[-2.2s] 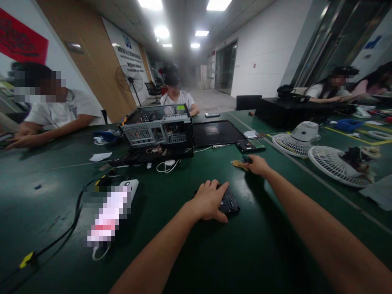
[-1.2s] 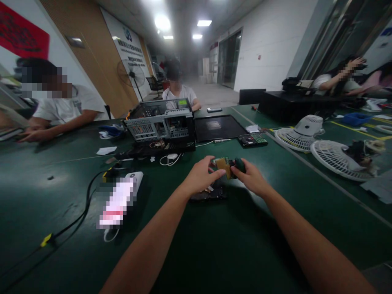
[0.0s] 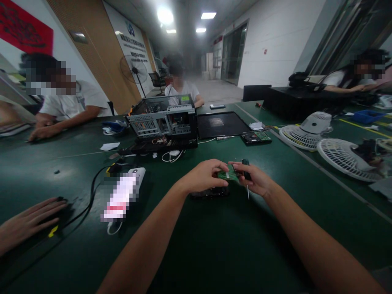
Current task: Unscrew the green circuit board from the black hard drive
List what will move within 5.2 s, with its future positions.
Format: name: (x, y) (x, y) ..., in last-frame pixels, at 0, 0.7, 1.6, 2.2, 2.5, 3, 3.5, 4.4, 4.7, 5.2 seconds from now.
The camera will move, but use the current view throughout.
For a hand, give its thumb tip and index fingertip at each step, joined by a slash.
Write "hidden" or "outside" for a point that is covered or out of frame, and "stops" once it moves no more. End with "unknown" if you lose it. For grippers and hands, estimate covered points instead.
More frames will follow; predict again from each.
green circuit board: (228, 174) (223, 181) stops
dark green-handled screwdriver: (246, 172) (243, 173) (241, 172) (240, 171) (239, 170) (237, 169) (233, 174) (232, 174) (234, 173) (237, 173)
left hand: (228, 185)/(230, 172) (222, 183)/(222, 178) (222, 184)/(220, 180) (220, 185)/(218, 181) (219, 184)/(219, 179) (213, 178)/(214, 172) (216, 184)/(217, 176) (212, 185)/(213, 178) (216, 186)/(218, 180) (217, 198)/(222, 186)
right hand: (234, 166)/(232, 165) (230, 170)/(229, 167) (227, 175)/(229, 171) (227, 177)/(228, 172) (226, 175)/(226, 167) (228, 172)/(228, 169) (224, 179)/(227, 178) (222, 179)/(222, 175) (226, 171)/(225, 169) (230, 175)/(229, 173)

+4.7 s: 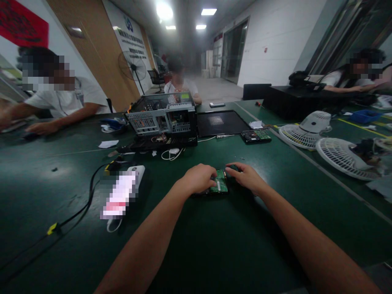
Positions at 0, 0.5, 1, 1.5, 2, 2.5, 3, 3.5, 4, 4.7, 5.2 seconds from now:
dark green-handled screwdriver: (233, 171) (237, 171) (250, 168) (248, 165) (243, 168) (236, 171) (234, 174) (233, 177) (235, 175) (247, 152) (241, 161)
left hand: (216, 184)/(217, 178) (217, 196)/(222, 184) (217, 194)/(219, 186) (217, 190)/(221, 179) (212, 199)/(221, 171) (214, 201)/(227, 181) stops
right hand: (226, 169)/(225, 167) (230, 173)/(228, 171) (251, 165)/(246, 159) (245, 162)/(245, 159) (242, 163)/(244, 164) (231, 170)/(230, 170) (229, 174)/(228, 175) (228, 177)/(226, 178) (227, 176)/(225, 178) (243, 151)/(241, 140) (232, 160)/(238, 148)

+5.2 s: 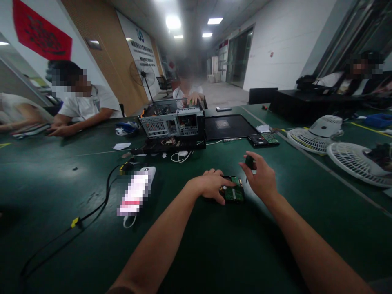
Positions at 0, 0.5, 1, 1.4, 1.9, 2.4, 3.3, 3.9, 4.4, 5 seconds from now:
dark green-handled screwdriver: (250, 164) (258, 162) (246, 164) (246, 164) (247, 163) (248, 162) (251, 162) (251, 162) stops
right hand: (241, 163)/(247, 152) (253, 159)/(258, 147) (243, 164)/(249, 153) (243, 165)/(249, 153) (244, 164)/(250, 152) (245, 164)/(252, 152) (247, 163)/(255, 151) (248, 163)/(255, 152) stops

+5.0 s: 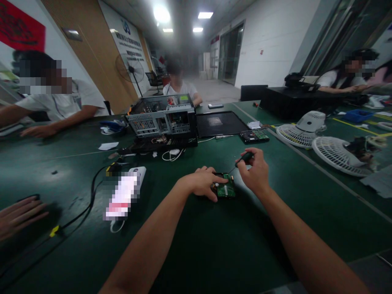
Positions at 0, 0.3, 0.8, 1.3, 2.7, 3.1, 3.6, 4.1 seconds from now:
dark green-handled screwdriver: (244, 158) (241, 159) (237, 157) (236, 159) (236, 158) (236, 157) (237, 159) (239, 160)

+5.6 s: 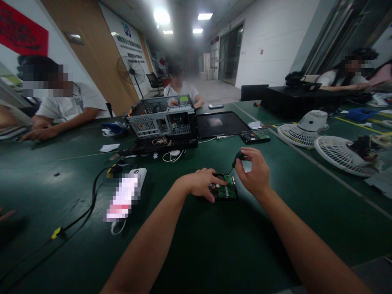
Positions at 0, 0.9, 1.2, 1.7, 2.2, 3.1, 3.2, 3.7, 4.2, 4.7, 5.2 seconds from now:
green circuit board: (227, 189) (227, 188) (227, 188) (227, 188) (227, 188) (225, 188) (225, 188) (215, 188) stops
dark green-handled screwdriver: (238, 159) (237, 161) (235, 161) (235, 159) (236, 160) (233, 162) (231, 162) (219, 164) (222, 166) stops
black hard drive: (220, 189) (220, 188) (220, 188) (220, 188) (220, 188) (218, 188) (218, 188) (208, 189) stops
left hand: (214, 201)/(228, 183) (215, 201)/(227, 183) (215, 201)/(228, 183) (215, 201)/(228, 183) (215, 201)/(228, 183) (213, 200)/(227, 182) (213, 200)/(226, 182) (203, 203)/(215, 186) stops
right hand: (238, 160)/(242, 153) (235, 161)/(241, 153) (236, 162)/(239, 152) (236, 161)/(240, 152) (236, 161)/(240, 153) (232, 162)/(237, 153) (232, 163)/(236, 153) (223, 167)/(223, 158) (224, 168)/(226, 161) (226, 166)/(228, 158) (224, 167)/(228, 157)

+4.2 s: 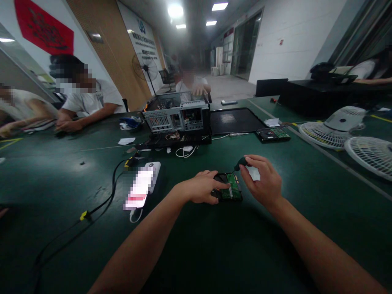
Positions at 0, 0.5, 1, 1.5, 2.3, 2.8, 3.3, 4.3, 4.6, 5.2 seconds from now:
green circuit board: (231, 189) (231, 189) (231, 188) (231, 188) (231, 187) (231, 188) (231, 189) (241, 180) stops
dark green-handled screwdriver: (240, 165) (243, 164) (242, 164) (241, 162) (242, 161) (243, 164) (243, 164) (255, 162) (253, 158) (287, 153)
black hard drive: (224, 189) (224, 189) (223, 188) (224, 188) (224, 188) (224, 188) (223, 188) (233, 182) stops
left hand: (218, 201)/(231, 187) (218, 202)/(232, 187) (217, 202)/(232, 186) (218, 202)/(232, 185) (218, 202)/(232, 185) (218, 202)/(232, 185) (218, 202)/(233, 186) (228, 195)/(240, 184) (229, 196)/(238, 183) (226, 196)/(236, 182)
right hand: (243, 168)/(245, 160) (244, 165)/(248, 158) (243, 167)/(248, 157) (242, 168)/(246, 154) (243, 166)/(247, 156) (243, 167)/(249, 156) (243, 168)/(250, 158) (249, 161)/(254, 152) (252, 162)/(257, 146) (279, 152)/(286, 144)

